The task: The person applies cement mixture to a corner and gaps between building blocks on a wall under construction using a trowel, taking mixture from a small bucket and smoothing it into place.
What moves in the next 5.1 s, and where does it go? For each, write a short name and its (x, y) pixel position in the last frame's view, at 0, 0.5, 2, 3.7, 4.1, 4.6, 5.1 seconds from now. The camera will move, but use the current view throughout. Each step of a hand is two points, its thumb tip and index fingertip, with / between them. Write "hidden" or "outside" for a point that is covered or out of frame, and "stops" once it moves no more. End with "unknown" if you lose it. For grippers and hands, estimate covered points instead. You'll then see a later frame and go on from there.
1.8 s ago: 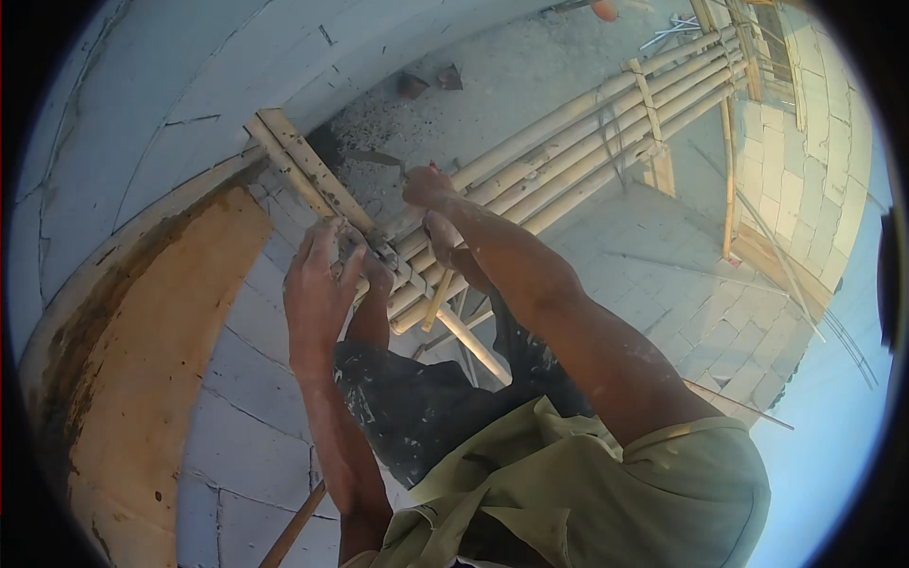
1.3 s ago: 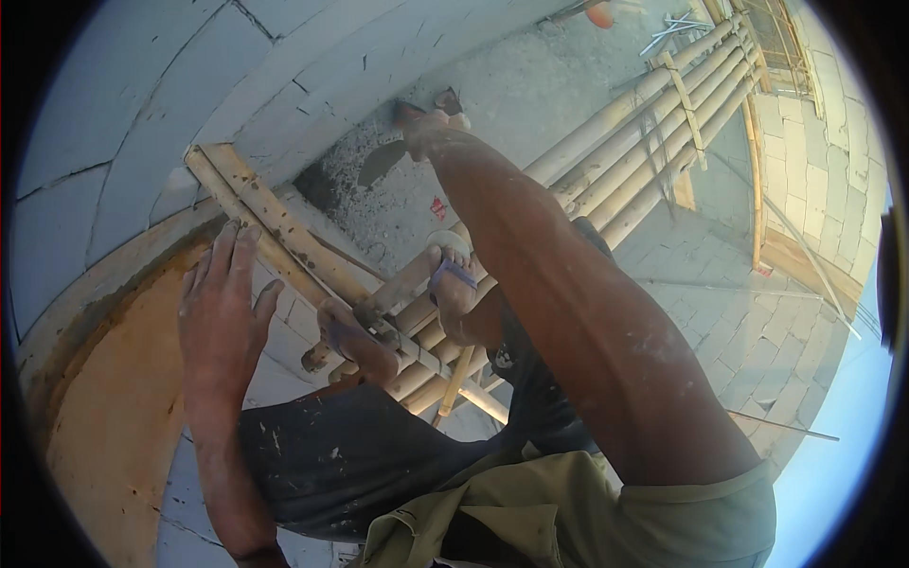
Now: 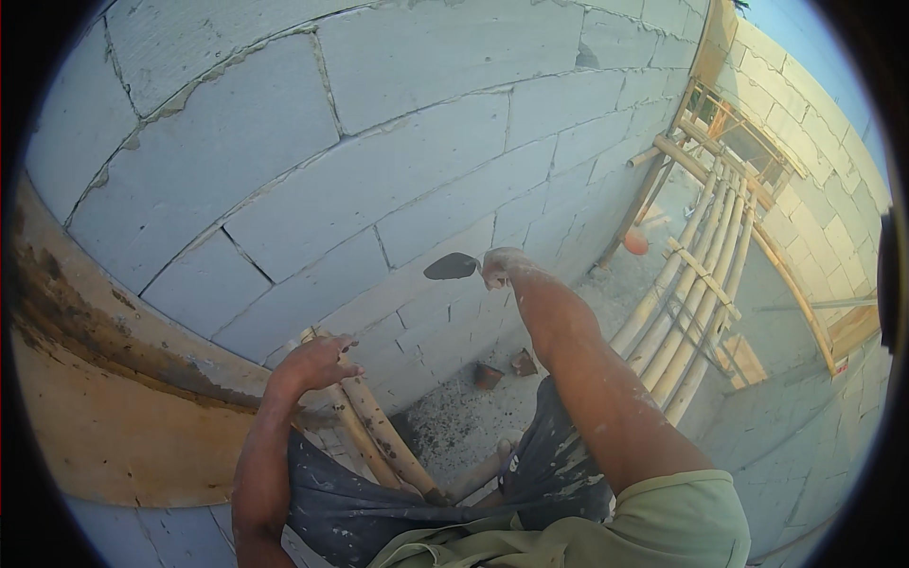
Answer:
metal trowel with wooden handle: (457, 266) (451, 263) (380, 275) (408, 268) (398, 273) (398, 285) (412, 291)
left hand: (361, 370)/(350, 341) (336, 359)/(321, 333) (353, 383)/(337, 351) (352, 381)/(336, 351) (352, 379)/(337, 348) (350, 384)/(336, 350) (417, 346)/(401, 298)
right hand: (504, 284)/(499, 281) (497, 277)/(486, 278) (416, 268)/(421, 265) (433, 266)/(439, 261) (419, 271)/(424, 266) (427, 286)/(423, 275) (435, 280)/(436, 275)

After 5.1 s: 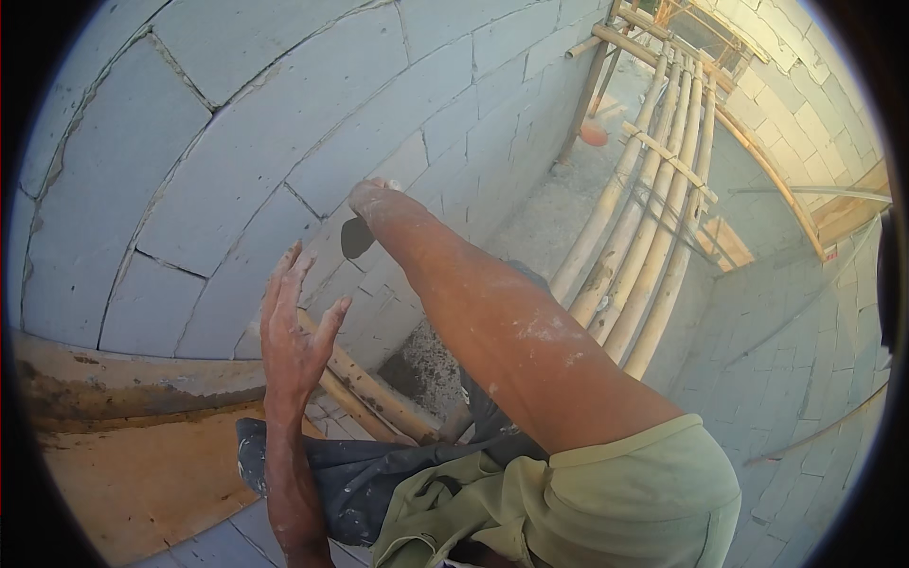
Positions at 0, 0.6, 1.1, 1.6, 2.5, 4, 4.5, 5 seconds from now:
metal trowel with wooden handle: (357, 234) (348, 257) (360, 215) (344, 252) (370, 210) stops
left hand: (340, 301)/(310, 254) (418, 302)/(336, 218) (407, 302)/(324, 227) (385, 313)/(326, 247) (302, 346)/(276, 308) (312, 345)/(286, 306) (314, 345)/(287, 310) (316, 345)/(292, 312)
right hand: (376, 216)/(376, 210) (367, 247)/(379, 239) (368, 251)/(372, 243) (370, 239)/(372, 234) (398, 205)/(395, 200) (409, 199)/(404, 193) stops

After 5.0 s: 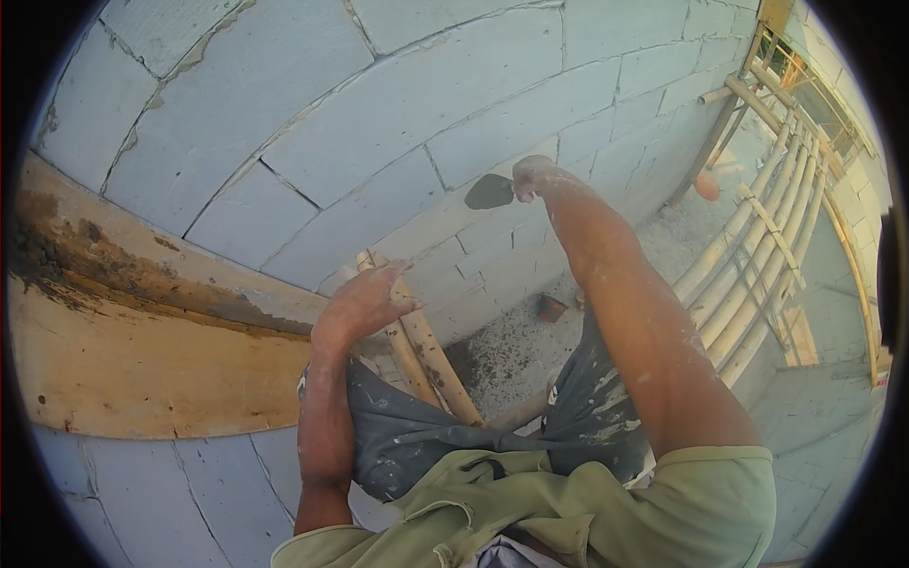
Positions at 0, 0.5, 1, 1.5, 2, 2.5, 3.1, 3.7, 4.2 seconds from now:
metal trowel with wooden handle: (493, 190) (493, 189) (476, 178) (463, 150) (467, 149) (473, 162) (464, 155) stops
right hand: (534, 197)/(532, 191) (533, 196)/(529, 189) (525, 188)/(521, 184) (510, 170)/(508, 162) (508, 172)/(509, 165) (513, 186)/(517, 179) (505, 179)/(508, 173) stops

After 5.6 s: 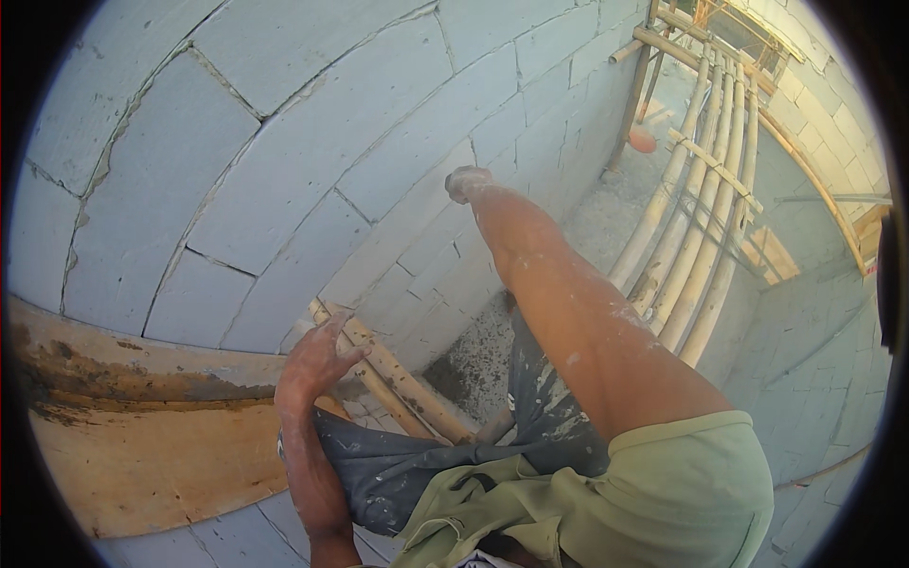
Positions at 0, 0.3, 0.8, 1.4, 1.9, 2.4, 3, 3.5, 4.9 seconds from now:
metal trowel with wooden handle: (454, 182) (475, 152) (475, 146) (511, 148) (484, 142) (507, 144) (504, 140) (493, 127) (470, 117)
left hand: (367, 350)/(345, 311) (369, 347)/(348, 308) (371, 349)/(348, 310) (373, 349)/(350, 311) (377, 351)/(353, 312) (378, 351)/(355, 313) (382, 354)/(358, 315) stops
right hand: (466, 196)/(465, 194) (469, 173)/(475, 173) (449, 164)/(455, 164) (467, 176)/(467, 172) (459, 169)/(467, 160) (459, 158)/(472, 149) (482, 177)/(478, 171) (458, 155)/(460, 159) (446, 131)/(447, 139)

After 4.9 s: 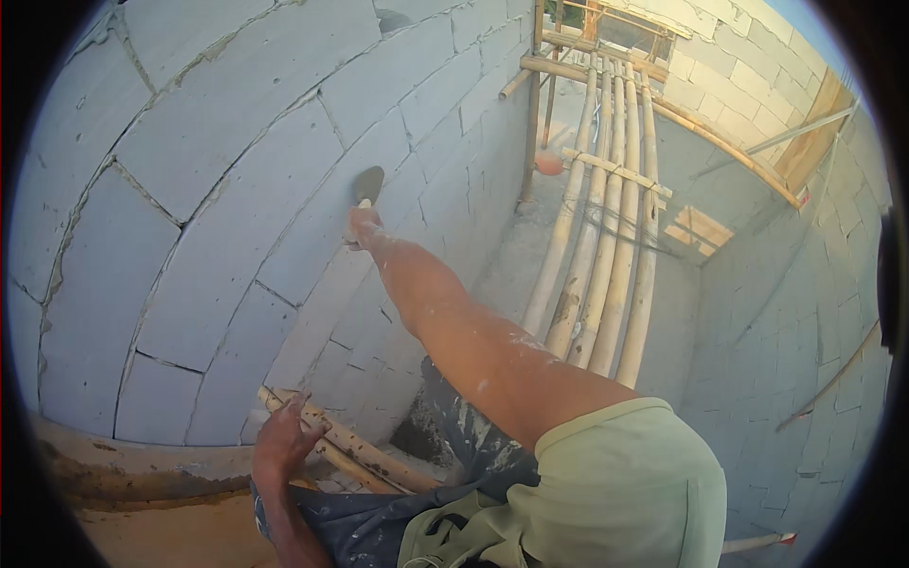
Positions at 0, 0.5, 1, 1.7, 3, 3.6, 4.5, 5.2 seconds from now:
metal trowel with wooden handle: (368, 187) (370, 189) (368, 148) (373, 184) (361, 183) (362, 183) (363, 183) (329, 99)
left hand: (326, 425)/(303, 393) (328, 426)/(303, 393) (332, 423)/(307, 390) (333, 424)/(308, 390) (266, 422)/(246, 395) (272, 425)/(250, 396) (281, 423)/(259, 397) (286, 421)/(260, 393)
right hand: (348, 206)/(351, 213) (356, 204)/(360, 211) (355, 179)/(351, 193) (363, 208)/(369, 215) (357, 210)/(363, 213) (356, 211)/(365, 213) (356, 208)/(364, 212) (322, 144)/(333, 145)

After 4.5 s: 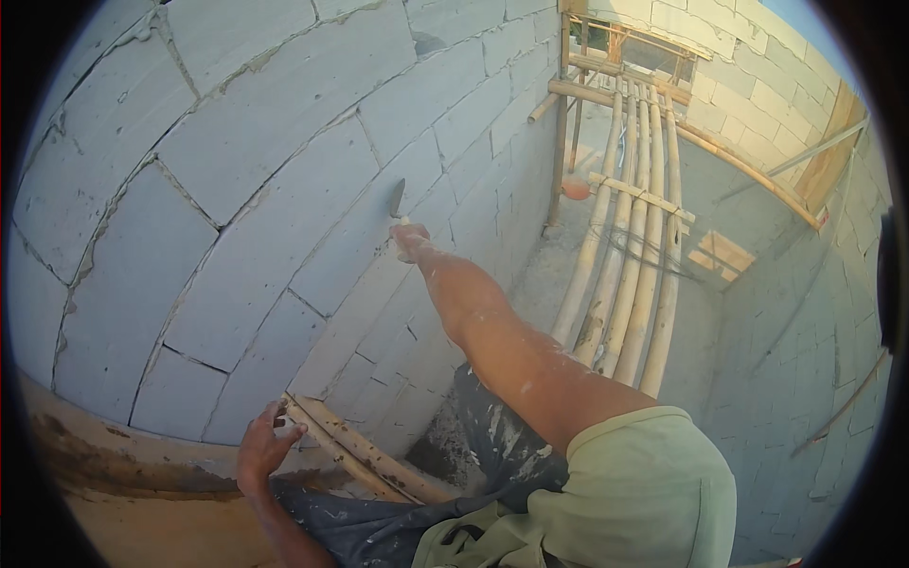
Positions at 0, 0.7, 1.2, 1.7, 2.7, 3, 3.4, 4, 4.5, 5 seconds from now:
metal trowel with wooden handle: (396, 202) (367, 118) (359, 91) (354, 71) (365, 86) (391, 129) (415, 202) (409, 261) (411, 266) (429, 265)
left hand: (305, 427)/(284, 400) (309, 426)/(285, 397) (310, 428)/(287, 400) (311, 430)/(287, 400) (311, 430)/(290, 400) (304, 429)/(280, 396) (178, 345)/(130, 332) (138, 314)/(87, 301) (146, 346)/(102, 307) (148, 342)/(102, 328)
right hand: (389, 225)/(396, 230) (359, 161)/(369, 162) (335, 127)/(340, 136) (326, 115)/(334, 119) (327, 131)/(340, 134) (359, 168)/(373, 167) (406, 223)/(415, 220) (423, 275)/(424, 268) (428, 270)/(429, 264) (438, 266)/(442, 258)

